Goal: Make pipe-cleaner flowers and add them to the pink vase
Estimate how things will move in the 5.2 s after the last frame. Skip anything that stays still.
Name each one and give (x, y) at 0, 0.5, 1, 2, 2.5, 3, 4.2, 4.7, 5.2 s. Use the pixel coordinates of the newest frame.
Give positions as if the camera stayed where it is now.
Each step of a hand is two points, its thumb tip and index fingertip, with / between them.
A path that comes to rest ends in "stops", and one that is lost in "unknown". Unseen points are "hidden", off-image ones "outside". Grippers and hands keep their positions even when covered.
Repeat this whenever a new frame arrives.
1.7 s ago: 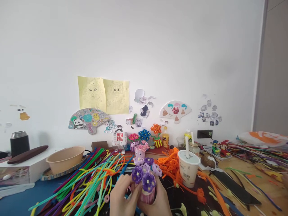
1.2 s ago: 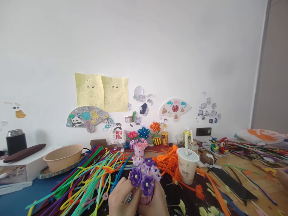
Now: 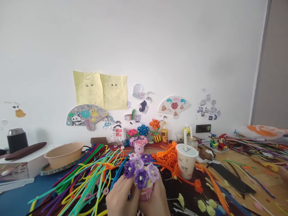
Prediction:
pink pipe-cleaner vase with purple flowers: (144, 182) (146, 179) (145, 175) (146, 175) (146, 177) (142, 182) (140, 194) (140, 196) (144, 182)
right hand: (137, 188)/(146, 171) (135, 189)/(142, 167) (141, 185)/(151, 167) (141, 184)/(150, 167) (135, 191)/(147, 165) (132, 199)/(141, 170) outside/(136, 182) outside/(136, 180) (136, 203)/(142, 168)

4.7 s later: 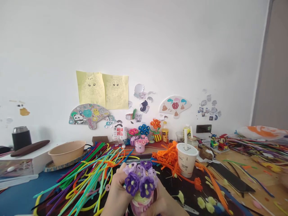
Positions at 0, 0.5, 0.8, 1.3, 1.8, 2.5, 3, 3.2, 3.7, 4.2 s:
pink pipe-cleaner vase with purple flowers: (142, 191) (145, 178) (151, 178) (150, 174) (150, 174) (149, 175) (147, 176) (147, 176) (146, 179) (148, 180)
left hand: (146, 183)/(136, 198) (129, 167)/(128, 168) (143, 173)/(141, 176) (140, 165)/(140, 173) (141, 165)/(143, 172) (145, 162)/(145, 167) (132, 154)/(131, 156) (142, 165)/(144, 162) (141, 169)/(139, 172) (143, 173)/(138, 175)
right hand: outside/(137, 177) (137, 197)/(143, 165) unknown

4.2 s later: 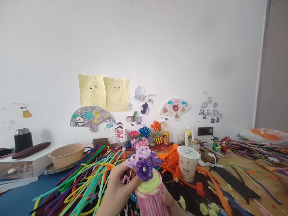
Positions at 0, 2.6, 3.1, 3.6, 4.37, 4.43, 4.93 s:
left hand: (143, 176)/(138, 179) (150, 183)/(145, 195) (148, 181)/(143, 194) (150, 185)/(146, 195) (146, 179)/(138, 192) (146, 180)/(139, 191) (143, 172)/(141, 176)

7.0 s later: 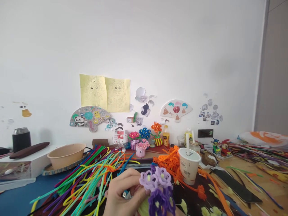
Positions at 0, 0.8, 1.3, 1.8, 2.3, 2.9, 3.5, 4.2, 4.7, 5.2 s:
pink pipe-cleaner vase with purple flowers: (156, 198) (159, 198) (158, 186) (147, 173) (143, 181) (144, 175) (144, 176) (145, 180) (144, 183) (146, 185)
left hand: (149, 186)/(151, 191) (151, 189)/(155, 186) (157, 205)/(146, 165) (149, 181)/(141, 164) (137, 172)/(135, 177) unknown

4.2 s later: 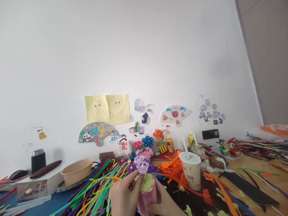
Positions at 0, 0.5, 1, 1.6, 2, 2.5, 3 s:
right hand: (148, 215)/(143, 176) outside/(142, 179) outside/(141, 182) outside/(140, 181) outside/(142, 181) outside/(143, 179) unknown

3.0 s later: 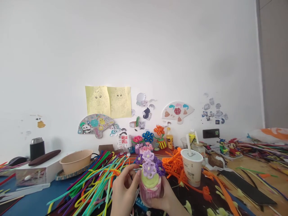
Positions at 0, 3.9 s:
left hand: (141, 173)/(139, 173) (151, 187)/(144, 167)

